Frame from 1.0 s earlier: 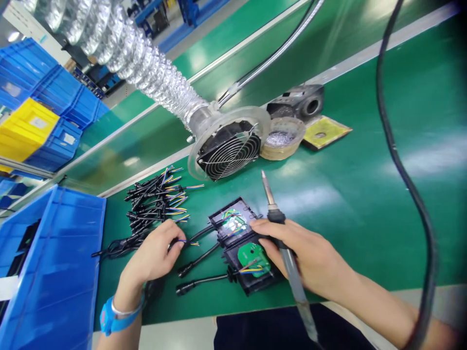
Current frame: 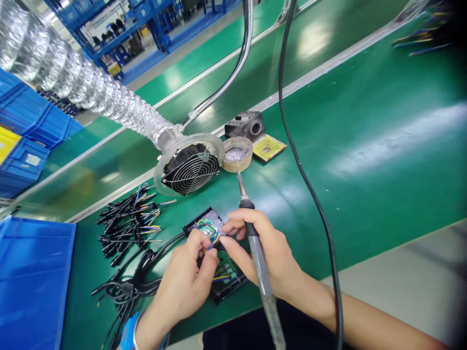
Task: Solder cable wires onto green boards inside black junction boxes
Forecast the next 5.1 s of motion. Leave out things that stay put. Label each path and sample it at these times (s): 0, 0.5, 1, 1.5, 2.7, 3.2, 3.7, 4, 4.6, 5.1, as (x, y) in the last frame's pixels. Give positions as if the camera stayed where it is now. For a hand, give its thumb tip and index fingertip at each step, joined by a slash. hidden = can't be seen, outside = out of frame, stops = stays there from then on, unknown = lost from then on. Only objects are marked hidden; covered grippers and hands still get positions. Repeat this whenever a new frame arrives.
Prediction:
soldering iron: (258, 255) (257, 258) (262, 265) (256, 276) (292, 250) (294, 248) (276, 273) (263, 274) (259, 267) (255, 273)
coiled black cable: (128, 290) (130, 286) (133, 283) (133, 282) stops
left hand: (215, 250)/(212, 256) (212, 251)/(209, 257) (219, 267)/(220, 273) (214, 261)/(219, 266) (214, 262)/(219, 267) (214, 262)/(219, 267) (213, 263)/(219, 267) (216, 262)/(219, 265) (218, 261)/(222, 261) (214, 257)/(218, 259)
right hand: (226, 239)/(229, 221) (223, 245)/(225, 225) (233, 256)/(221, 249) (238, 257)/(223, 254) (260, 257)/(243, 261) (273, 254)/(254, 255) (244, 255)/(235, 246) (233, 257)/(228, 250) (227, 255)/(223, 245) (228, 254)/(217, 250)

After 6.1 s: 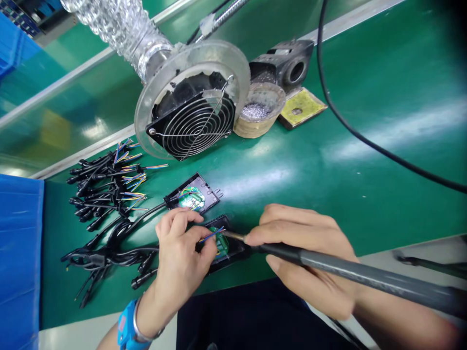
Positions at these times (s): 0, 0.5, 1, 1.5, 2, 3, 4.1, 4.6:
soldering iron: (321, 262) (317, 260) (364, 262) (294, 267) (270, 258) (264, 269) (380, 305) (329, 276)
right hand: (271, 253)/(248, 247) (271, 250)/(249, 249) (304, 248)/(280, 238) (243, 230)/(241, 223) (237, 228)/(227, 220) (229, 241)/(219, 240) (308, 274)/(278, 247) (279, 260)/(256, 253)

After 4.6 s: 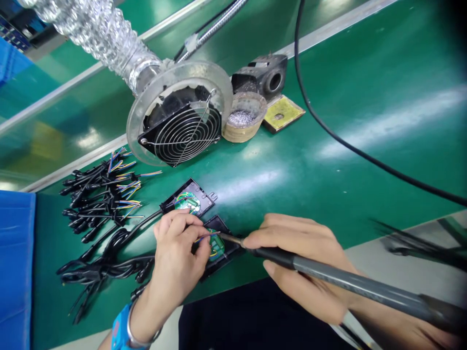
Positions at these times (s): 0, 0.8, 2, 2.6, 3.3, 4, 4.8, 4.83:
soldering iron: (314, 268) (314, 270) (256, 267) (295, 277) (318, 288) (341, 314) (368, 155) (388, 142)
coiled black cable: (98, 270) (98, 270) (96, 272) (96, 273) (98, 272) (98, 272) (89, 281) (89, 281)
left hand: (203, 233)/(209, 236) (203, 233)/(210, 237) (210, 244)/(218, 241) (204, 237)/(212, 239) (205, 235)/(212, 241) (206, 235)/(212, 243) (204, 238)/(211, 246) (204, 238)/(211, 246)
right hand: (271, 257)/(248, 252) (274, 257)/(251, 255) (238, 241)/(224, 234) (258, 243)/(242, 230) (279, 272)/(255, 258) (294, 287)/(270, 273) (312, 129)/(305, 113) (319, 122)/(310, 107)

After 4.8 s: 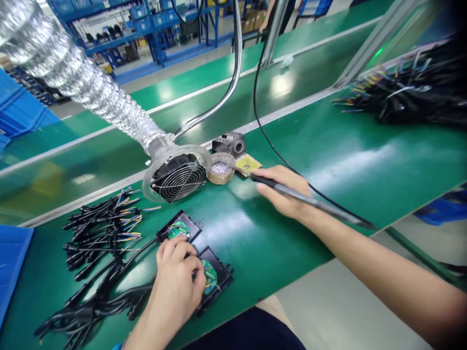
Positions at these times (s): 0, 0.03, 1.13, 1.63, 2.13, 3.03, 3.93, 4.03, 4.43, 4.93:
soldering iron: (299, 196) (307, 189) (265, 160) stops
black junction box with green board: (209, 278) (209, 278) (209, 278) (209, 278) (211, 277) (210, 277) (195, 282) (194, 281) (194, 283) (198, 293)
coiled black cable: (82, 315) (82, 315) (82, 315) (58, 337) (317, 242) (275, 221) (275, 224) (275, 222) (283, 213) (283, 213)
coiled black cable: (95, 299) (95, 299) (95, 299) (95, 299) (95, 299) (95, 299) (95, 299) (95, 299) (95, 299) (75, 328)
right hand: (261, 180)/(256, 171) (264, 176)/(259, 168) (171, 278)/(164, 275) (76, 337)/(76, 319) (332, 271)/(264, 232) (222, 264)/(214, 263) (221, 271)/(214, 268) (221, 272)/(213, 269) (211, 266)/(211, 275) (86, 303)/(88, 309)

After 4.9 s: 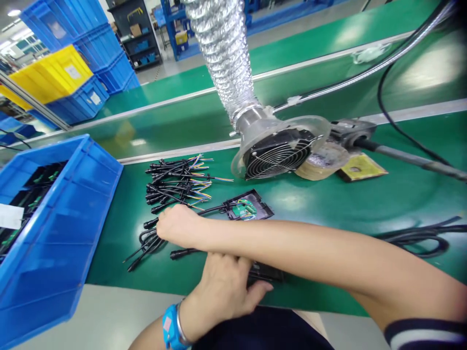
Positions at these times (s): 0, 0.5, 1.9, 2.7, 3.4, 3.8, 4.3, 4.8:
black junction box with green board: (248, 208) (237, 216) (248, 215) (250, 216) (238, 218) (235, 218) (238, 217) (240, 217)
coiled black cable: (152, 241) outside (351, 202) (367, 197) stops
left hand: (268, 289)/(254, 253) (262, 284)/(242, 225) (256, 223)/(256, 210) (252, 225)/(263, 207) (219, 219)/(220, 221) (220, 215)/(216, 222) (219, 219)/(222, 207) (217, 233)/(226, 225)
right hand: (165, 227)/(165, 232) (417, 216)/(394, 235) (270, 219)/(275, 223) (271, 212)/(271, 215) (234, 219)/(230, 217) (231, 216)/(232, 221) (240, 216)/(239, 214) (248, 233)/(241, 219)

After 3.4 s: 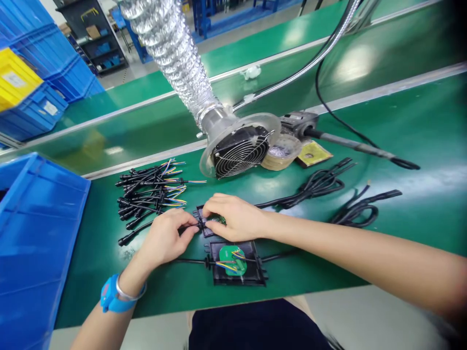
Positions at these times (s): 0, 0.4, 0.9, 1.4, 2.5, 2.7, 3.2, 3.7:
left hand: (195, 226)/(197, 227) (196, 222)/(194, 229) (195, 226)/(197, 213) (193, 241)/(201, 231) (206, 268)/(211, 261) (205, 269)/(212, 266) (210, 279)/(225, 264) (243, 290)/(243, 264)
right hand: (209, 224)/(206, 222) (207, 220)/(209, 225) (214, 220)/(214, 216) (223, 236)/(216, 222) (227, 271)/(219, 261) (214, 290)/(213, 258) (232, 293)/(225, 264) (250, 292)/(240, 258)

